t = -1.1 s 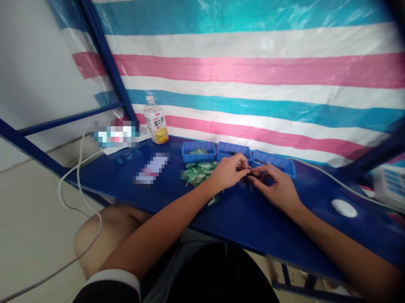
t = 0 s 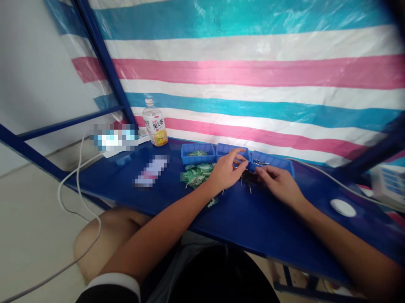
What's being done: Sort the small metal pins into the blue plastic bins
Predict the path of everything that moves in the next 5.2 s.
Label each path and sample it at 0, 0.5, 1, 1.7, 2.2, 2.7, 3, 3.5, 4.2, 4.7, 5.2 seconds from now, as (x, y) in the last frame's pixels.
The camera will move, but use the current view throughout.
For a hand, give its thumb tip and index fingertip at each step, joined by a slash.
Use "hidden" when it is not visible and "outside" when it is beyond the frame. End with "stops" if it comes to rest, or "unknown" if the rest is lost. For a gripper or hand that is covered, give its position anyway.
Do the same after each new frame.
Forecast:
small metal pin with black sleeve: hidden hidden hidden (255, 168) (251, 170) (252, 169) (252, 170) (249, 169) (246, 169) hidden hidden
left hand: (248, 164)/(248, 151) (247, 163)/(247, 152) (248, 164)/(249, 154) (248, 168)/(251, 164) (249, 172)/(251, 171) (251, 172)/(254, 165) (249, 173)/(256, 169) (246, 174)/(247, 168) (246, 165)/(246, 163) (243, 168)/(239, 173) (244, 165)/(239, 171)
right hand: (256, 170)/(254, 175) (249, 181)/(243, 178) (252, 180)/(248, 176) (257, 171)/(257, 168) (252, 176)/(253, 173) (254, 176)/(254, 169) (253, 174)/(253, 172) (252, 175)/(252, 169) (249, 172)/(247, 174) (244, 165)/(246, 172) (250, 182)/(242, 179)

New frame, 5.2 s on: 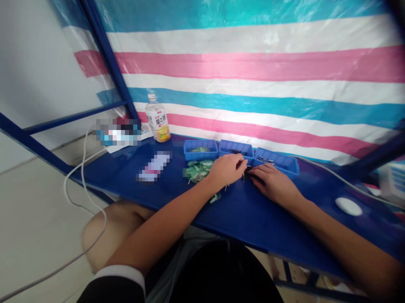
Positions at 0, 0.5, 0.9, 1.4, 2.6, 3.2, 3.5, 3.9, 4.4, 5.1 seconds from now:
left hand: (247, 162)/(241, 168) (248, 163)/(244, 167) (249, 168)/(251, 164) (251, 170)/(258, 166) (254, 169)/(256, 163) (249, 168)/(255, 165) (248, 171)/(251, 164) (251, 169)/(251, 152) (241, 157)/(244, 151) (242, 158)/(245, 150)
right hand: (252, 179)/(245, 176) (253, 177)/(247, 175) (257, 172)/(252, 166) (255, 171)/(257, 170) (257, 172)/(259, 165) (255, 171)/(254, 170) (254, 172)/(254, 166) (253, 172)/(251, 171) (254, 161)/(252, 168) (242, 179)/(234, 175)

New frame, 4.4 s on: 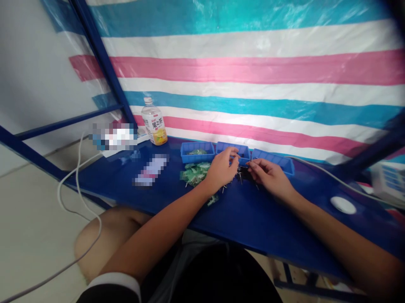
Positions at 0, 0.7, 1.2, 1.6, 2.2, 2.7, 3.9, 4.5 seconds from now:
left hand: (237, 159)/(241, 152) (239, 160)/(242, 152) (241, 160)/(242, 153) (246, 169)/(250, 167) (245, 172)/(253, 164) (247, 170)/(250, 166) (246, 170)/(240, 161) (247, 172)/(250, 156)
right hand: (250, 163)/(249, 169) (239, 181)/(232, 177) (247, 174)/(243, 172) (255, 168)/(256, 166) (255, 168)/(255, 165) (249, 173)/(251, 168) (251, 171)/(250, 166) (250, 174)/(252, 170)

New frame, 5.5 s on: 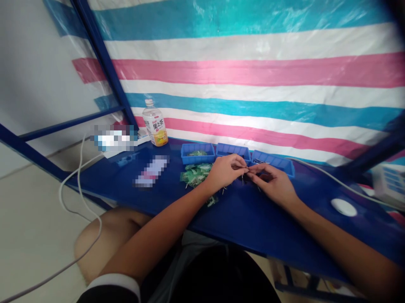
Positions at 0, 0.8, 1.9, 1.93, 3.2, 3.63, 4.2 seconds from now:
left hand: (247, 171)/(246, 168) (247, 171)/(246, 163) (247, 165)/(247, 156) (247, 165)/(247, 156) (251, 173)/(252, 166) (250, 173)/(256, 169) (245, 173)/(246, 167)
right hand: (250, 174)/(250, 170) (249, 174)/(247, 176) (251, 179)/(244, 176) (251, 179)/(244, 176) (252, 177)/(252, 168) (254, 173)/(253, 172) (251, 175)/(252, 168)

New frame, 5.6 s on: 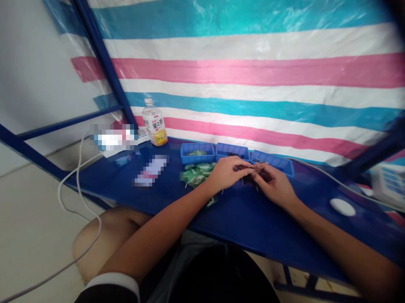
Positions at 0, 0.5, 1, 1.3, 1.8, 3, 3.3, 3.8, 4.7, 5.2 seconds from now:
small metal pin with black sleeve: (254, 169) (250, 167) (249, 159) hidden hidden hidden hidden hidden hidden hidden
small metal pin with black sleeve: hidden hidden hidden hidden hidden (250, 168) (250, 167) (247, 168) (248, 169) (257, 159)
left hand: (252, 171)/(253, 168) (248, 168)/(248, 167) (236, 162)/(240, 159) (238, 162)/(241, 158) (240, 165)/(244, 159) (247, 170)/(250, 155) (247, 170)/(254, 164) (243, 170)/(248, 168) (246, 169)/(248, 155) (244, 170)/(246, 163)
right hand: (252, 173)/(251, 171) (253, 166)/(252, 169) (249, 161)/(249, 166) (248, 178)/(242, 175) (248, 177)/(243, 177) (249, 173)/(253, 163) (251, 170)/(253, 168) (247, 173)/(248, 170) (247, 172)/(245, 173) (257, 161)/(255, 165)

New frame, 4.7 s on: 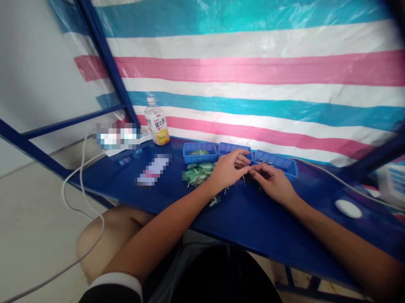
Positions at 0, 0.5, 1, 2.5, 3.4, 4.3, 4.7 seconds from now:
small metal pin with black sleeve: (251, 168) (261, 159) hidden hidden hidden hidden hidden
left hand: (250, 169)/(251, 155) (247, 170)/(249, 162) (247, 166)/(235, 169) (238, 164)/(231, 168) (239, 165)/(233, 169) (243, 167)/(254, 166) (247, 167)/(247, 165)
right hand: (250, 171)/(248, 173) (260, 161)/(258, 165) (247, 170)/(247, 172) (243, 182)/(235, 181) (244, 185)/(234, 185) (253, 171)/(250, 169) (252, 169)/(251, 166)

